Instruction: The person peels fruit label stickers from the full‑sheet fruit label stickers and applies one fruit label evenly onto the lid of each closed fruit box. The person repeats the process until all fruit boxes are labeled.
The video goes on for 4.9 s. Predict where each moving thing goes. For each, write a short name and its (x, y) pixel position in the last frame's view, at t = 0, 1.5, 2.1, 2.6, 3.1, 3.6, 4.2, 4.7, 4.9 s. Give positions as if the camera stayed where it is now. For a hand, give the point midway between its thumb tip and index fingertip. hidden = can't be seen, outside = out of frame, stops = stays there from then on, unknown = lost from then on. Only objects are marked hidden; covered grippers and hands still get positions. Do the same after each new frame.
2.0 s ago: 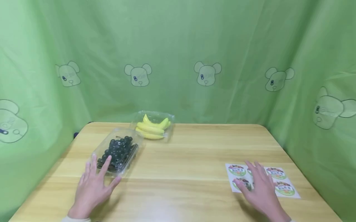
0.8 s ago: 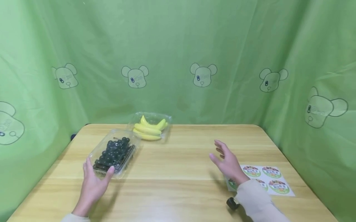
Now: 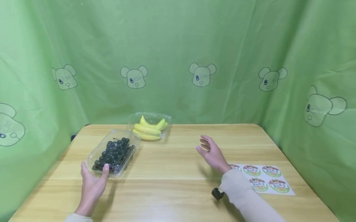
right hand: (207, 140) (183, 141) (176, 141) (171, 142) (171, 143) stops

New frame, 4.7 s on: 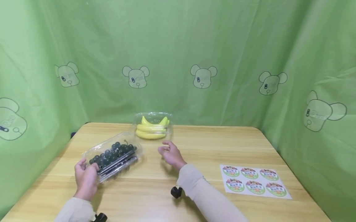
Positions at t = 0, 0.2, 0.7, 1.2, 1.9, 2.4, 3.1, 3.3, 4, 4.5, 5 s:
clear plastic box of dark grapes: (113, 158) (113, 159) (114, 160) (116, 160) (117, 161) (117, 162) (118, 162) (118, 161) (119, 161) stops
left hand: (101, 163) (101, 163) (100, 161) (100, 159) (100, 161) (101, 160) (103, 160) (103, 160) (105, 159) (106, 159) (107, 158)
right hand: (169, 144) (168, 145) (166, 145) (166, 145) (164, 146) (159, 148) (154, 151) (153, 152) (154, 151) stops

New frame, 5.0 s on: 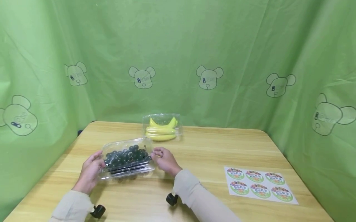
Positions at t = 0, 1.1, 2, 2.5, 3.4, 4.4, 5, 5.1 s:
clear plastic box of dark grapes: (127, 159) (137, 157) (149, 156) (155, 155) (165, 153) (174, 152) (179, 150) (180, 151)
left hand: (113, 157) (123, 152) (135, 150) (141, 148) (153, 145) (163, 142) (167, 141) (168, 141)
right hand: (161, 151) (172, 148) (183, 148) (189, 149) (200, 149) (209, 147) (213, 146) (214, 146)

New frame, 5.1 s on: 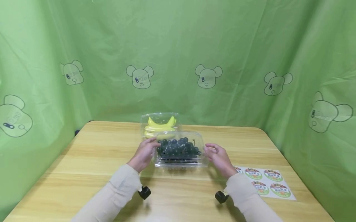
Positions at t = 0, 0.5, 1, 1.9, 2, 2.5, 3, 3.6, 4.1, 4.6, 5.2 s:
clear plastic box of dark grapes: (180, 150) (183, 150) (186, 152) stops
left hand: (168, 140) (171, 140) (173, 142) (173, 143) (174, 144) (174, 146) stops
right hand: (213, 145) (217, 146) (219, 147) (219, 150) (219, 150) (219, 151) (218, 151) (218, 151) (219, 151) (220, 152) (228, 157)

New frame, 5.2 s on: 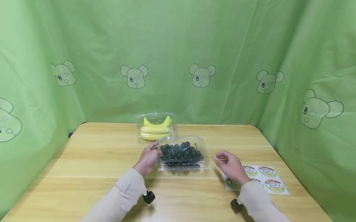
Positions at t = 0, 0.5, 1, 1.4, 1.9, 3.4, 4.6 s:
right hand: (224, 155) (230, 160) (235, 165) (239, 168) (245, 172) (245, 175) (244, 176)

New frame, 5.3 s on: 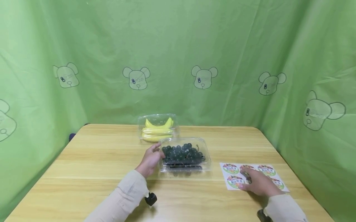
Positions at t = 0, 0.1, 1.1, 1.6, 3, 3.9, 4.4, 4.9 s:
right hand: (247, 177) (247, 178) (246, 175) (245, 174) (244, 170) stops

